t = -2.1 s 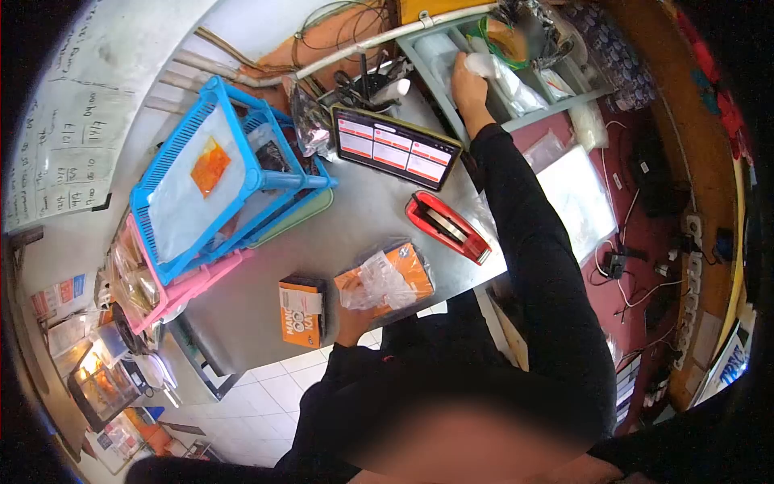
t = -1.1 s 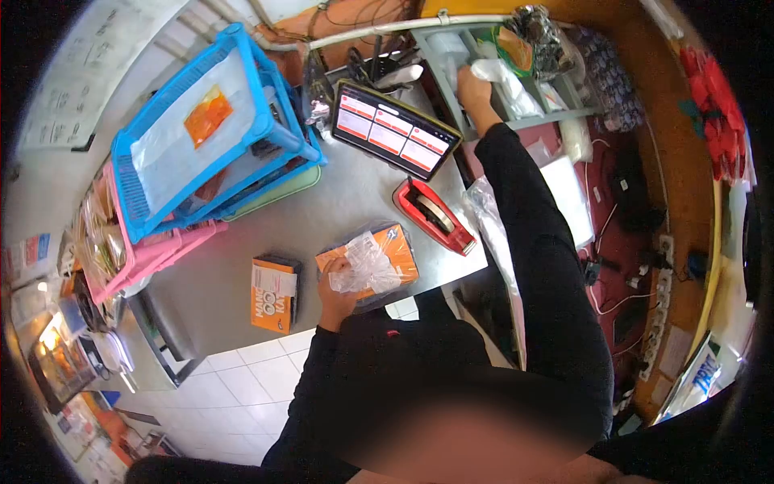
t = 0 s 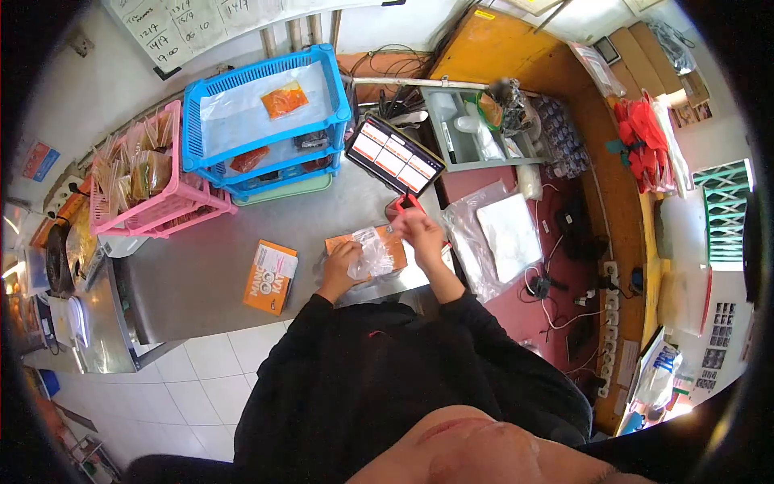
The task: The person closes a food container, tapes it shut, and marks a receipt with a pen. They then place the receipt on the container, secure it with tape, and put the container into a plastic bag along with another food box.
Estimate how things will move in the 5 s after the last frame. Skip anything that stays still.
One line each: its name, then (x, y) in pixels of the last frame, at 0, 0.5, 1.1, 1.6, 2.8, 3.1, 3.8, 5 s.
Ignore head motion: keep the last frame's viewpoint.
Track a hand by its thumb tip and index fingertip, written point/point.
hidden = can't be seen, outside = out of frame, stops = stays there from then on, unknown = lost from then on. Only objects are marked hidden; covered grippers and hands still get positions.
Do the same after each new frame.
left hand: (364, 268)/(361, 255) (363, 260)/(369, 253) (371, 252)/(369, 248) (361, 248)/(358, 240) stops
right hand: (411, 216)/(405, 214) (387, 259)/(385, 253) (382, 260)/(385, 252) (370, 256)/(372, 252) stops

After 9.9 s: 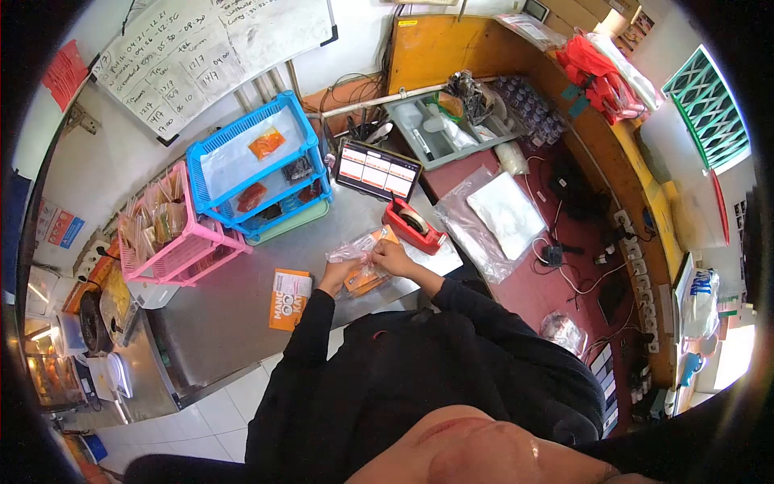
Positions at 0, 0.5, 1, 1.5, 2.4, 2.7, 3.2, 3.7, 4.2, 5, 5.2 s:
orange food boxes in a clear plastic bag: (365, 261) (363, 264) (369, 262) (372, 258) (396, 278) (517, 282) (555, 286) stops
orange food box with taped receipt: (290, 299) (290, 299) (290, 299) (290, 299) (292, 296) (337, 278) (366, 271) (356, 274) stops
left hand: (362, 259)/(361, 253) (362, 260)/(362, 256) (367, 258)/(363, 251) (362, 266)/(352, 255) (306, 309)/(272, 289) (340, 297)/(318, 262) (369, 277)/(344, 247) (328, 304)/(307, 297) (331, 288)/(325, 281) (453, 250)/(454, 230) (439, 233)/(439, 227)
right hand: (370, 257)/(374, 261) (368, 248)/(375, 247) (383, 258)/(382, 258) (390, 248)/(391, 234) (426, 256)/(424, 252) (558, 276)/(551, 275) (531, 222)/(531, 217) (504, 227)/(506, 227) (530, 190)/(523, 191) (566, 207)/(563, 206) (557, 196)/(552, 197)

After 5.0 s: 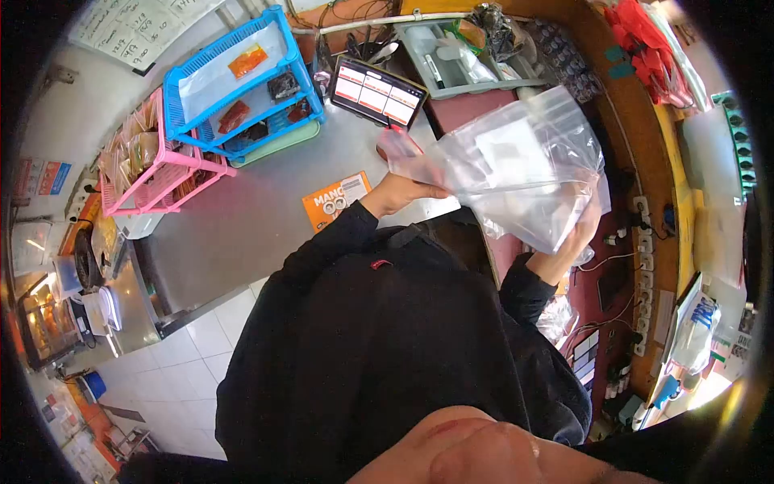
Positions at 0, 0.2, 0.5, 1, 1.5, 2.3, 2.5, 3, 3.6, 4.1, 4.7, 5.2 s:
clear plastic bag: (510, 171) (497, 164) (489, 176) (430, 179) (404, 167) (357, 171) (368, 160) (332, 141) (307, 225) (318, 210) (285, 241) (279, 236)
left hand: (443, 194)/(448, 171) (429, 172)/(431, 164) (406, 178)/(416, 173) (434, 171)/(439, 175) (361, 163)/(344, 167) (303, 137)/(302, 139) (333, 119)/(328, 112) (293, 182)/(302, 180) (246, 224)/(260, 219) (292, 237)/(287, 210) (282, 270)/(260, 249) (272, 267)/(249, 248)
right hand: (588, 176)/(585, 173) (582, 160)/(574, 159) (574, 153)/(565, 153) (419, 184)/(446, 182) (478, 173)/(482, 172) (406, 205)/(416, 198) (393, 152)/(404, 101) (387, 113)/(380, 96) (361, 188)/(338, 181) (366, 200)/(372, 178) (362, 224)/(328, 183) (373, 213)/(340, 169)

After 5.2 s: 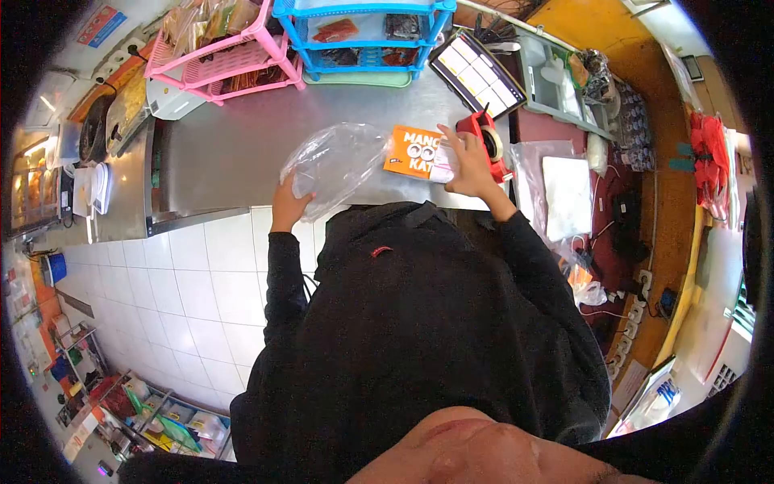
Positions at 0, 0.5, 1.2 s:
orange food box with taped receipt: (422, 155) (481, 137) (463, 141)
clear plastic bag: (336, 167) (387, 177) hidden
left hand: (315, 195)/(296, 167) (355, 197)/(345, 163) unknown
right hand: (451, 183)/(444, 128) (509, 181)/(527, 131) (497, 183)/(512, 138)

